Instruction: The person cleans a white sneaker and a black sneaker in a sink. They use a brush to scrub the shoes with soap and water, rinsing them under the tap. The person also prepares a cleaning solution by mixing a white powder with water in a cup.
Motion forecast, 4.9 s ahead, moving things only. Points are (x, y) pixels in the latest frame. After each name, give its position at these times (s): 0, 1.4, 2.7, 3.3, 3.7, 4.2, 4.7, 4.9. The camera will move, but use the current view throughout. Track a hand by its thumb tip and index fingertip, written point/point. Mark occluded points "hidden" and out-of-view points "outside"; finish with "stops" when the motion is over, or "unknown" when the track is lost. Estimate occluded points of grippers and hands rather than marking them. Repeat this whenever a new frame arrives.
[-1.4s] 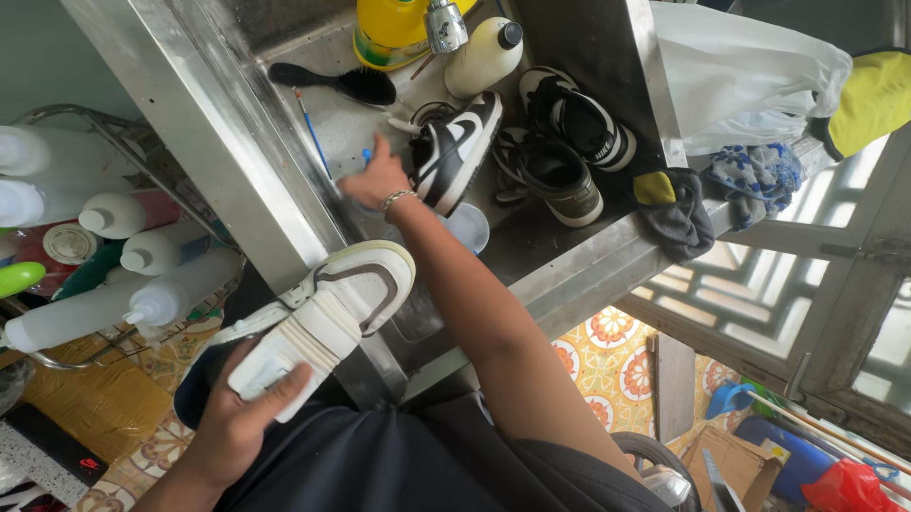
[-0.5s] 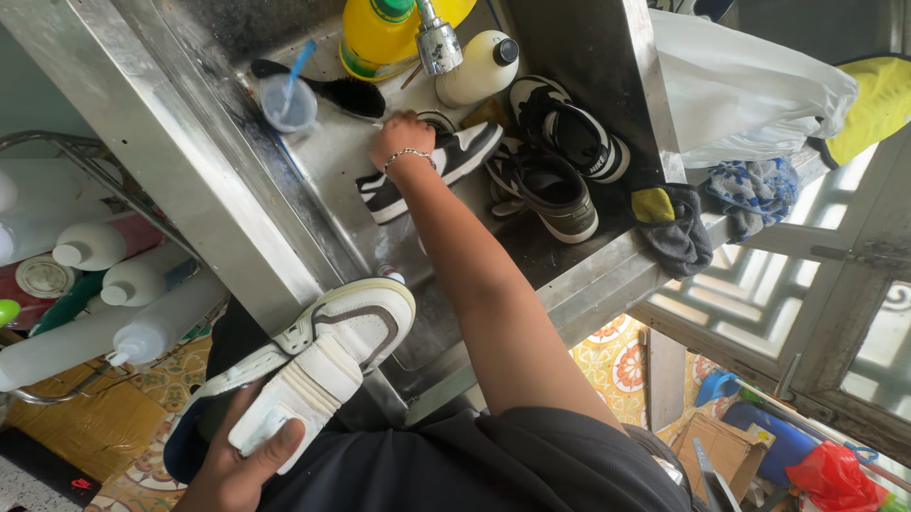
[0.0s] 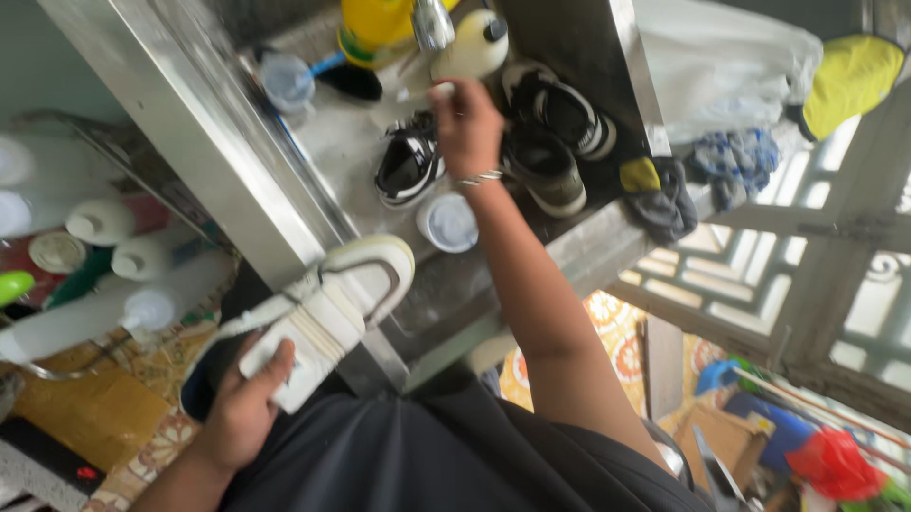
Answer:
white sneaker with strap: (310, 324) (366, 375) (384, 372) (389, 373) (427, 345) (434, 342) (433, 338) (426, 338)
white scrub brush with blue bristles: (443, 94) (560, 294) (507, 306) (526, 318) (452, 379) (447, 389) (446, 375) (448, 375)
left hand: (282, 343)/(307, 318) (348, 376)/(394, 360) (357, 366)/(397, 354) (352, 367)/(398, 348) (398, 356)/(440, 326) (394, 343)/(450, 320) (396, 337)/(457, 325) (411, 346)/(464, 332)
right hand: (436, 93)/(442, 85) (562, 322)/(569, 296) (518, 330)/(525, 304) (533, 342)/(545, 317) (473, 397)/(478, 373) (478, 401)/(475, 378) (471, 396)/(474, 372) (470, 400)/(476, 375)

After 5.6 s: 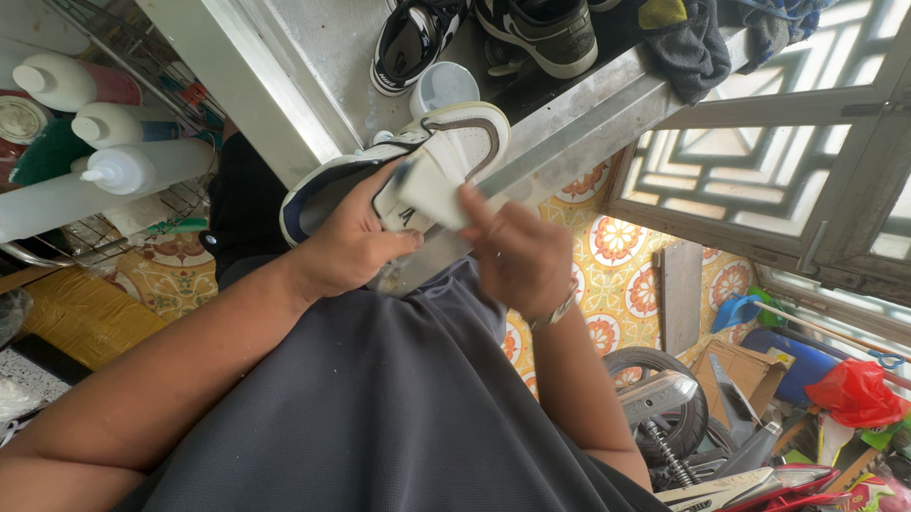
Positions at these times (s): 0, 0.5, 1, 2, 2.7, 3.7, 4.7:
white sneaker with strap: (401, 171) (404, 171) (404, 176) (522, 86) outside outside outside
white scrub brush with blue bristles: (431, 191) (454, 176) (428, 213) (671, 45) outside outside outside
left hand: (422, 237)/(444, 170) (421, 246)/(437, 158) (420, 251)/(433, 150) (426, 23)/(458, 3) outside outside outside
right hand: (469, 229)/(464, 187) (482, 211)/(484, 169) (480, 246)/(462, 202) (540, 149)/(561, 64) outside outside outside

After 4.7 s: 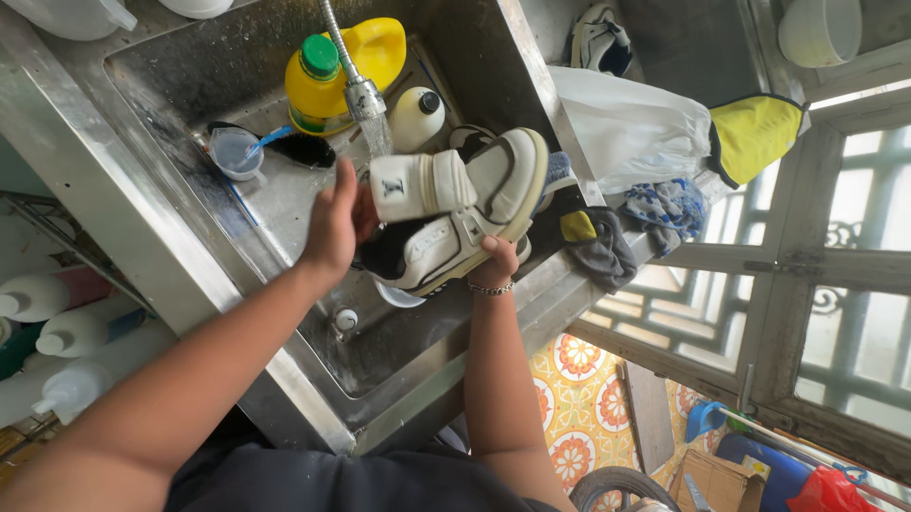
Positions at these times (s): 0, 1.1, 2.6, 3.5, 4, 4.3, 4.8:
white sneaker with strap: (453, 210) (201, 305) (321, 326) (204, 299) (225, 289) (223, 286) (225, 295)
white scrub brush with blue bristles: (557, 176) (382, 182) (339, 443) (395, 191) (320, 276) (311, 285) (291, 324)
left hand: (343, 176)/(377, 193) (264, 405)/(225, 382) (324, 440)/(321, 386) (234, 397)/(231, 330) (251, 390)/(255, 331) (251, 390)/(259, 334) (250, 393)/(258, 339)
right hand: (490, 243)/(490, 193) (397, 186)/(368, 189) (364, 460)/(346, 438) (401, 193)/(392, 196) (329, 303)/(328, 269) (324, 315)/(322, 282) (315, 351)/(309, 321)

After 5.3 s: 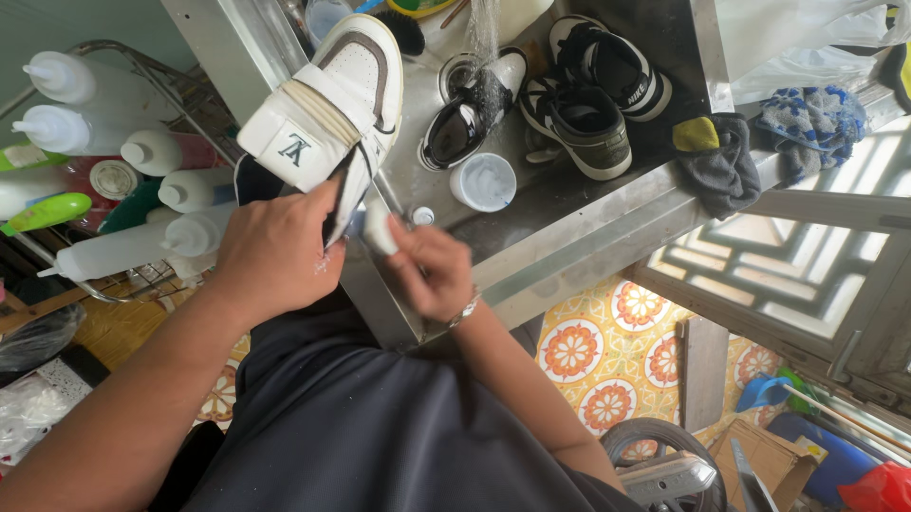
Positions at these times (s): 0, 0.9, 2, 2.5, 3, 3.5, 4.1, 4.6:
white sneaker with strap: (325, 125) (324, 126) (569, 201) (484, 259) (400, 266) (409, 268) (376, 219) (324, 195)
white scrub brush with blue bristles: (377, 229) (396, 188) hidden (496, 365) (449, 294) (428, 283) (534, 147) (485, 61)
left hand: (339, 241)/(345, 184) (341, 241)/(341, 165) (460, 219)/(498, 190) (479, 316)/(501, 205) (413, 296)/(417, 256) (407, 307)/(415, 257) (332, 300)/(361, 264) (366, 322)/(345, 226)
right hand: (395, 254)/(390, 217) (411, 223)/(402, 209) (502, 250)/(533, 208) (501, 273)/(515, 286) (463, 309)/(473, 279) (463, 304)/(461, 277) (529, 174)/(551, 141) (496, 58)/(475, 74)

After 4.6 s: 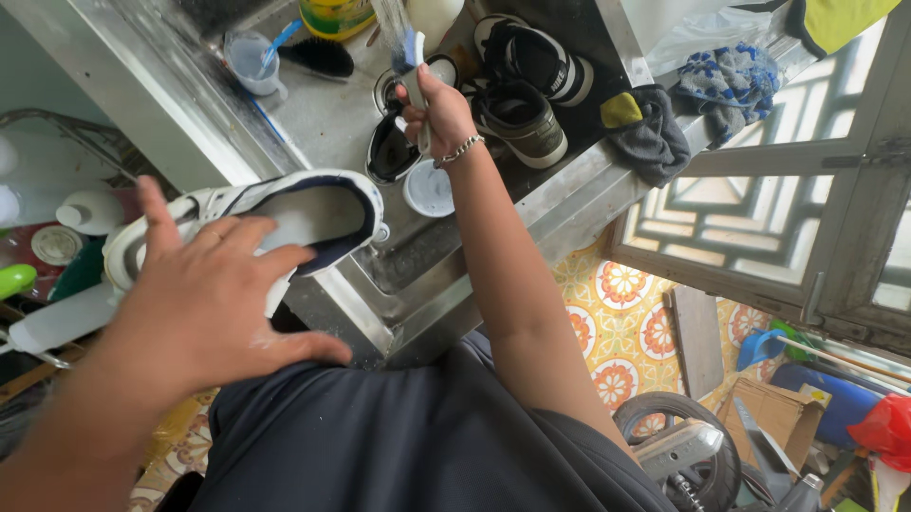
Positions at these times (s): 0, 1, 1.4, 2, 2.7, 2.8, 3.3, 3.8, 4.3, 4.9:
white sneaker with strap: (263, 228) (354, 258) (361, 309) (293, 253) (294, 282) (284, 281) (292, 281) (290, 275) (276, 284) outside
white scrub brush with blue bristles: (413, 68) (459, 221) (474, 248) (372, 292) (384, 277) (328, 359) (420, 296) (402, 281) (387, 302) (442, 264)
left hand: (328, 342)/(293, 253) (378, 293)/(387, 252) (344, 324)/(381, 325) (311, 360)/(310, 311) (319, 373)/(311, 314) (316, 372)/(306, 314) (325, 375)/(333, 338) (314, 375)/(320, 354) (314, 374)/(308, 335) (85, 446)/(62, 400)
right hand: (423, 63)/(406, 82) (459, 252)/(471, 215) (471, 282)/(478, 246) (390, 315)/(391, 279) (393, 313)/(389, 278) (374, 353)/(361, 323) (422, 320)/(420, 294) (409, 315)/(410, 285) (395, 325)/(393, 289) (437, 287)/(447, 259)

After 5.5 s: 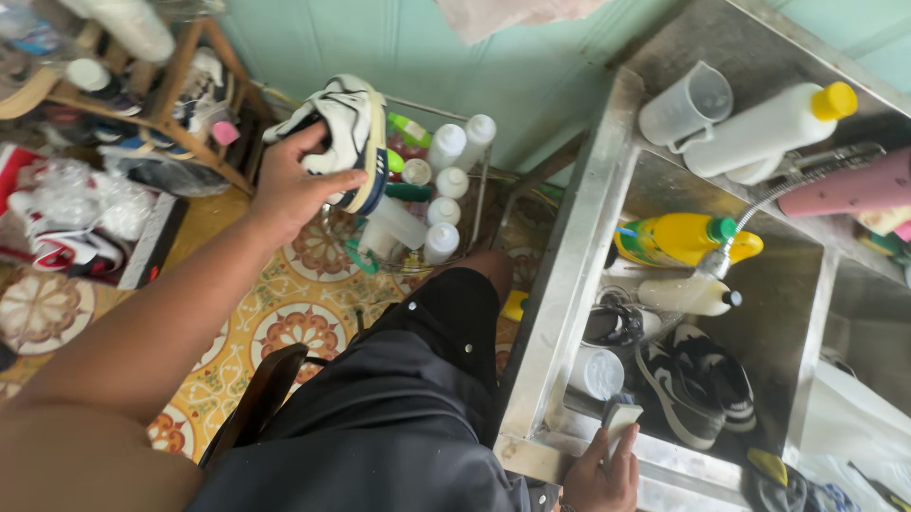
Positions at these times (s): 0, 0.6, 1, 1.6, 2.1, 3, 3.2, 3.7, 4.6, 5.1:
white sneaker with strap: (339, 142) (456, 174) (509, 243) stops
white scrub brush with blue bristles: (619, 425) (632, 433) (693, 437) (707, 352) (673, 354) hidden hidden hidden hidden hidden
white plastic cup: (595, 373) (595, 373) (595, 373) (595, 373) (595, 373) (589, 370) (599, 369) (642, 352) (709, 326) (695, 325)
thin blue stick: hidden hidden hidden hidden hidden hidden (652, 344) (693, 309) (621, 251) (617, 268)
left hand: (359, 177)/(352, 132) (422, 208)/(432, 182) unknown
right hand: (603, 435)/(632, 428) (616, 438)/(656, 437) (672, 443)/(695, 442) (688, 362)/(687, 364) (657, 380)/(674, 365) (673, 369)/(690, 363) (675, 362)/(685, 359) (690, 345)/(657, 340) (678, 333)/(700, 339) (674, 327)/(697, 334)

